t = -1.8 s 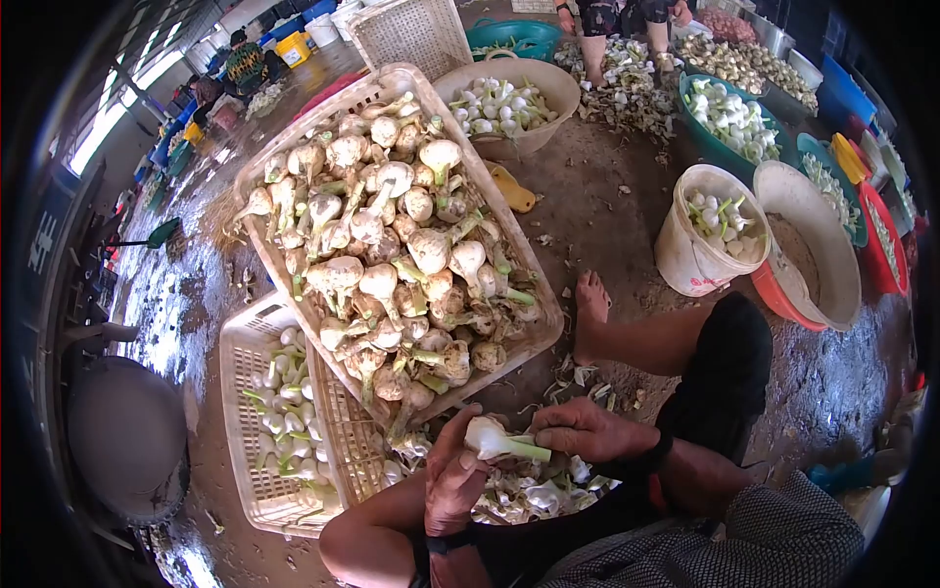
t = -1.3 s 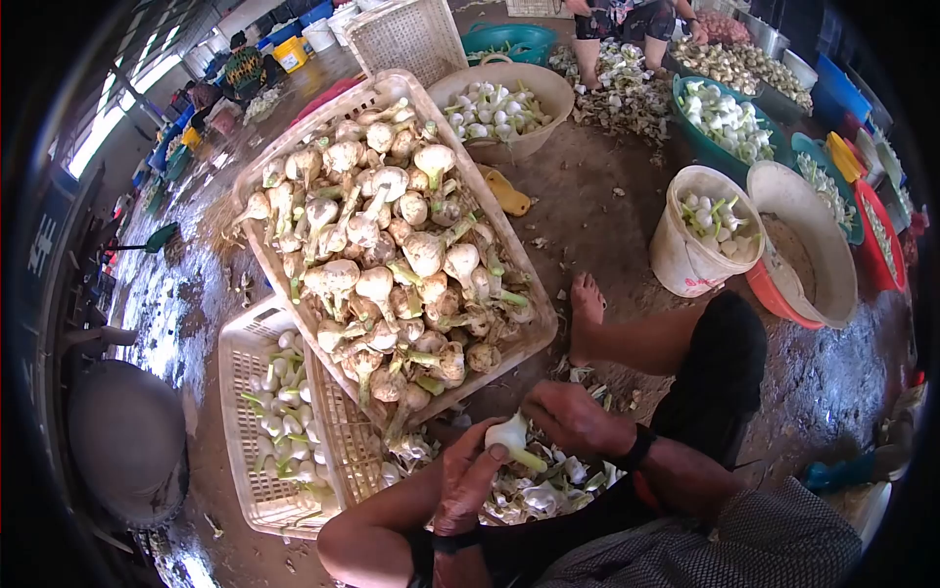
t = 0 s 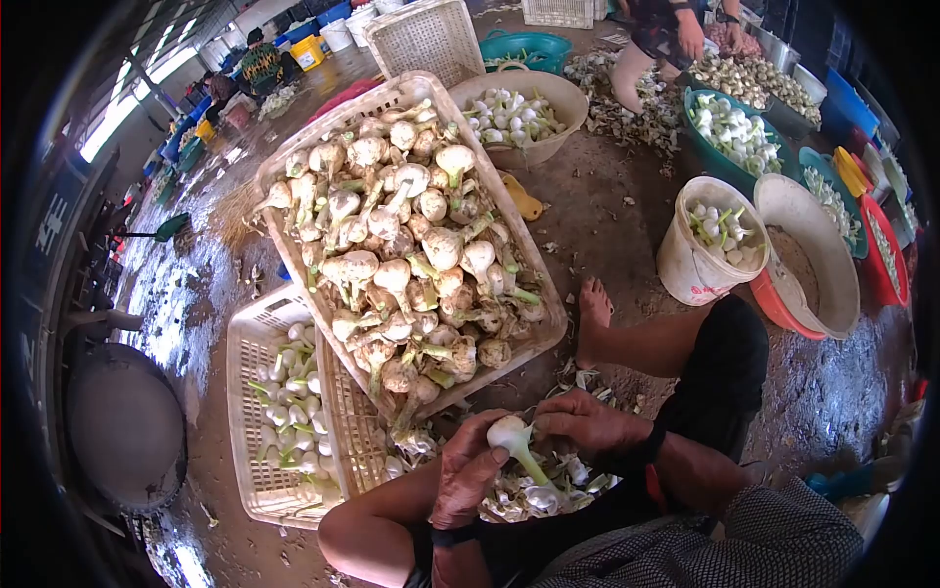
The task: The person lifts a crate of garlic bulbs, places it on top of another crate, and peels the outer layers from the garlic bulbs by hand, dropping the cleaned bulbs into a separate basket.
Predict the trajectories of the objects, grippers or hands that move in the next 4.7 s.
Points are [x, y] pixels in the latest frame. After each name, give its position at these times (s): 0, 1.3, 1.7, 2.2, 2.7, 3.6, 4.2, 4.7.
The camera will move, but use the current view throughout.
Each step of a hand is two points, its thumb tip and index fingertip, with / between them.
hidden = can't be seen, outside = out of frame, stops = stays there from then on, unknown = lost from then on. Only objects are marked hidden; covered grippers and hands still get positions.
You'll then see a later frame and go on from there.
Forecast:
garlic bulb with green stem: [495, 354] [495, 354] [495, 354] [505, 421] [510, 426] [468, 435] [486, 434] [491, 437]
left hand: [507, 452]/[502, 414] [357, 462]/[367, 422] [476, 419]/[481, 405] [512, 438]/[494, 398] [524, 438]/[498, 411] [435, 448]/[458, 409] [459, 438]/[484, 410] [453, 440]/[487, 407]
right hand: [538, 422]/[538, 441] [527, 368]/[527, 354] [509, 329]/[517, 313] [528, 400]/[526, 408] [531, 426]/[527, 417] [534, 434]/[529, 438] [533, 446]/[529, 442] [533, 443]/[538, 456]

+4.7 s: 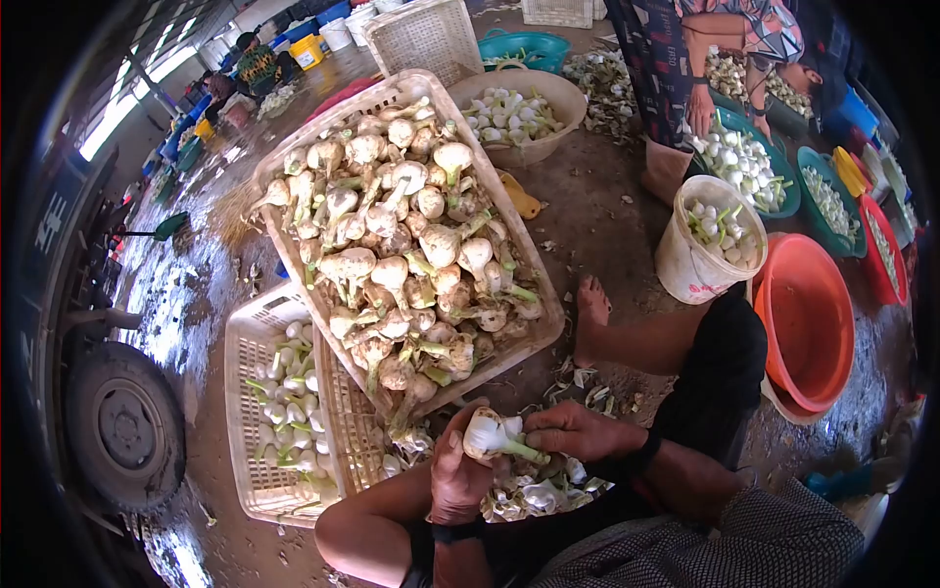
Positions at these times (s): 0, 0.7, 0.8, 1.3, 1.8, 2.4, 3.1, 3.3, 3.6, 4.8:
garlic bulb with green stem: [488, 435] [498, 425] [499, 425] [500, 421] [505, 430] [485, 441] [514, 417] [515, 414] [516, 413] [531, 417]
left hand: [449, 437]/[484, 404] [513, 441]/[493, 406] [512, 441]/[492, 406] [497, 430]/[487, 403] [487, 436]/[497, 409] [459, 449]/[479, 410] [507, 439]/[492, 414] [502, 437]/[491, 414] [498, 436]/[495, 416] [527, 457]/[522, 439]
right hand: [530, 441]/[536, 454] [522, 424]/[532, 419] [522, 423]/[532, 418] [523, 428]/[519, 437] [525, 440]/[513, 448] [553, 396]/[532, 407] [532, 423]/[536, 455] [534, 419]/[540, 451] [530, 428]/[540, 456] [560, 413]/[574, 445]

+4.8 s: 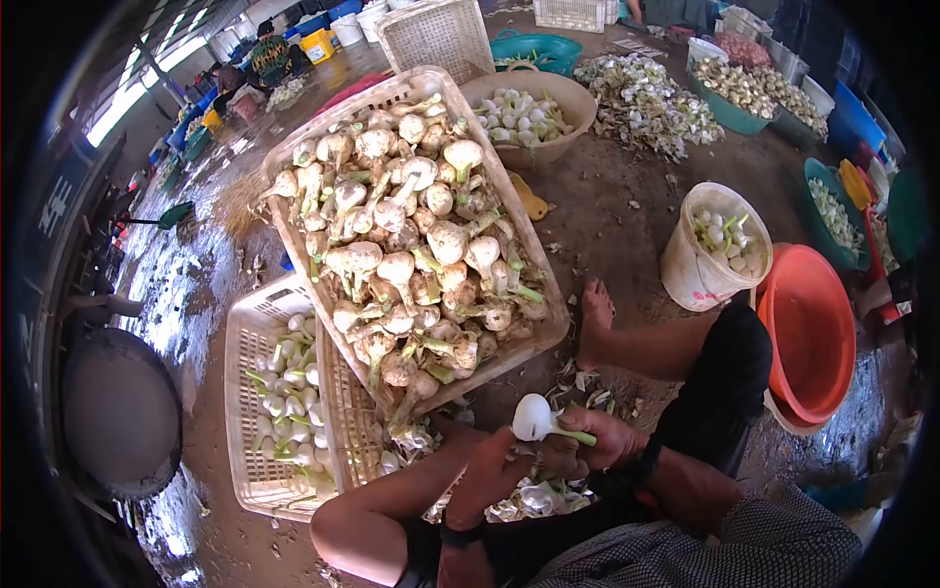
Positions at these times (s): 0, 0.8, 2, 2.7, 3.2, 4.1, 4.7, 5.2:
garlic bulb with green stem: [464, 350] [464, 350] [501, 417] [497, 430] [480, 426] [496, 439] [486, 439] [497, 432]
left hand: [528, 458]/[523, 440] [345, 445]/[369, 407] [508, 432]/[489, 400] [491, 440]/[489, 404] [452, 432]/[471, 400] [508, 446]/[502, 415] [495, 462]/[482, 406] [503, 454]/[488, 407]
right hand: [563, 415]/[576, 447] [479, 379]/[474, 341] [529, 416]/[522, 413] [531, 442]/[531, 433] [520, 443]/[514, 437] [531, 436]/[532, 438] [527, 449]/[518, 444] [528, 445]/[528, 463]

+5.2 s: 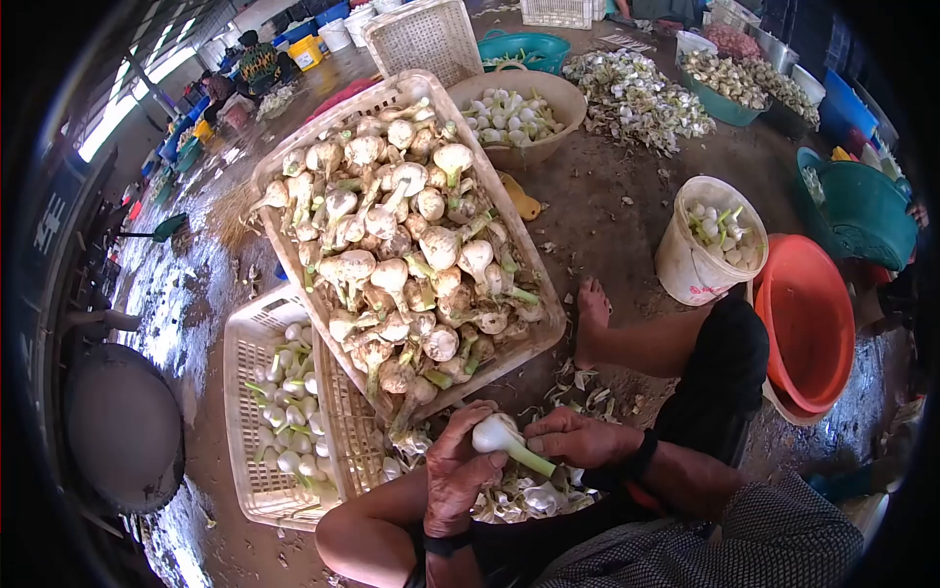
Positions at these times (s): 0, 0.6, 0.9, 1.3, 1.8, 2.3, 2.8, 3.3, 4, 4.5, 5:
garlic bulb with green stem: [496, 437] [504, 437] [488, 451] [277, 478] hidden hidden hidden hidden hidden hidden hidden
garlic bulb with green stem: [421, 390] [421, 390] [421, 390] [421, 390] [421, 390] [421, 390] [447, 410] [478, 413] [502, 429] [511, 435] [500, 437]
left hand: [503, 458]/[486, 412] [513, 465]/[503, 409] [502, 479]/[490, 420] [276, 495]/[291, 444] [322, 471]/[335, 433] [382, 430]/[381, 415] [405, 423]/[400, 411] [454, 416]/[463, 403] [512, 439]/[494, 415] [517, 443]/[503, 418] [502, 446]/[488, 420]
right hand: [528, 448]/[528, 466] [535, 435]/[534, 449] [567, 378]/[556, 393] [503, 450]/[499, 436] [417, 431]/[386, 412] [459, 402]/[455, 393] [477, 388]/[468, 390] [515, 388]/[499, 394] [528, 430]/[526, 421] [537, 427]/[537, 422] [529, 428]/[527, 422]

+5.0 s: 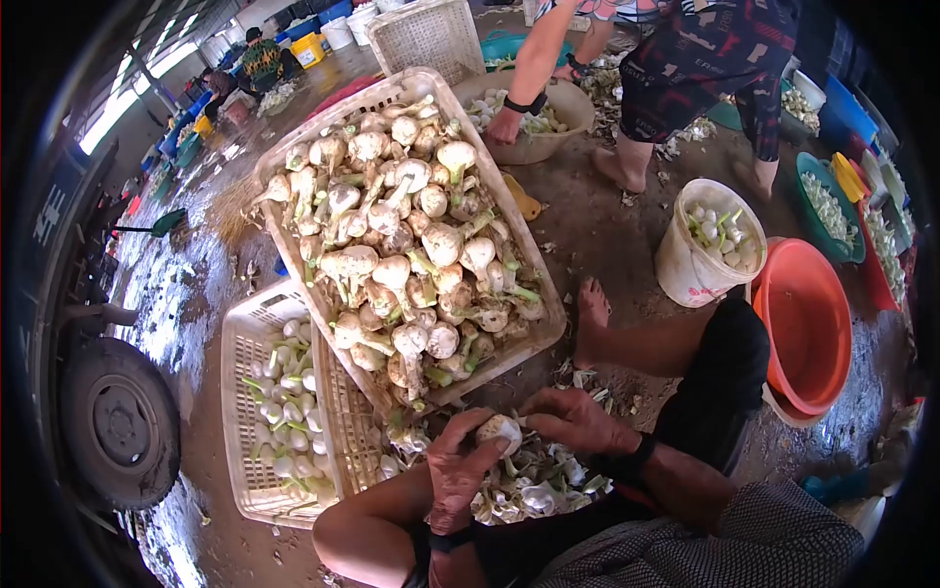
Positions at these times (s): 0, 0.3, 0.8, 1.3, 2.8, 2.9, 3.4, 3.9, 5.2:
garlic bulb with green stem: [499, 435] [506, 438] [514, 439] [500, 441] [485, 433] [490, 432] [498, 466] [493, 433] [522, 450]
left hand: [503, 444]/[489, 417] [514, 446]/[499, 422] [522, 449]/[507, 419] [497, 446]/[490, 418] [456, 433]/[485, 408] [483, 439]/[495, 413] [487, 468]/[514, 426] [510, 455]/[490, 408] [538, 476]/[531, 419]
right hand: [530, 425]/[527, 420] [533, 434]/[526, 423] [542, 424]/[544, 413] [534, 426]/[525, 423] [554, 463]/[541, 458] [553, 462]/[539, 455] [559, 412]/[565, 408] [537, 453]/[541, 467] [556, 451]/[557, 467]

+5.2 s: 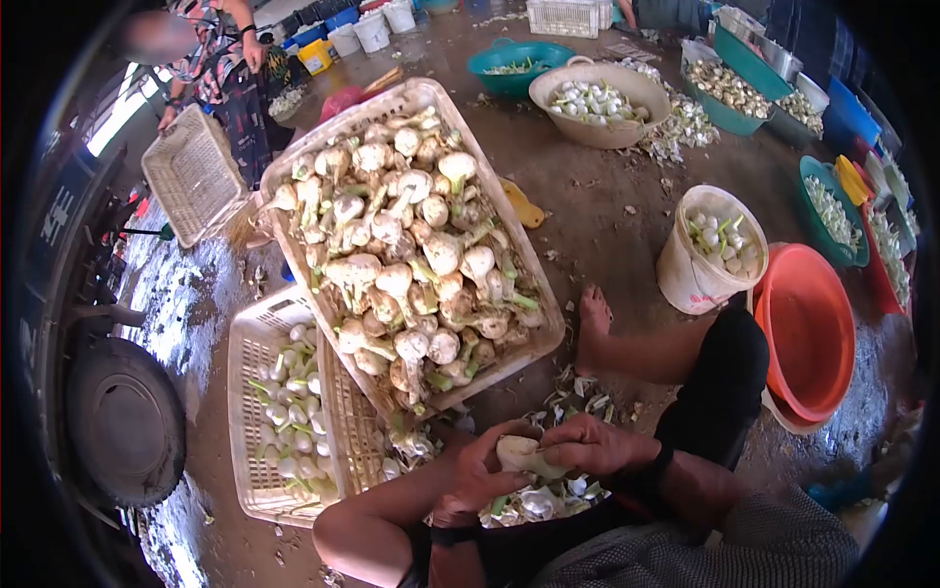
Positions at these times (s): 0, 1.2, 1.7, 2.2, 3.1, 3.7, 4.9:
garlic bulb with green stem: [519, 454] [301, 456] hidden hidden hidden hidden hidden
left hand: [532, 479]/[527, 424] [291, 480]/[306, 430] [249, 519]/[266, 471] [377, 458]/[378, 451] [457, 481]/[435, 467] [431, 548]/[422, 532] [411, 493]/[391, 477]
right hand: [549, 455]/[551, 470] [539, 446]/[542, 441] [521, 458]/[519, 454] [529, 458]/[529, 457] [532, 448]/[536, 447] [531, 441]/[528, 438] [533, 452]/[532, 450]

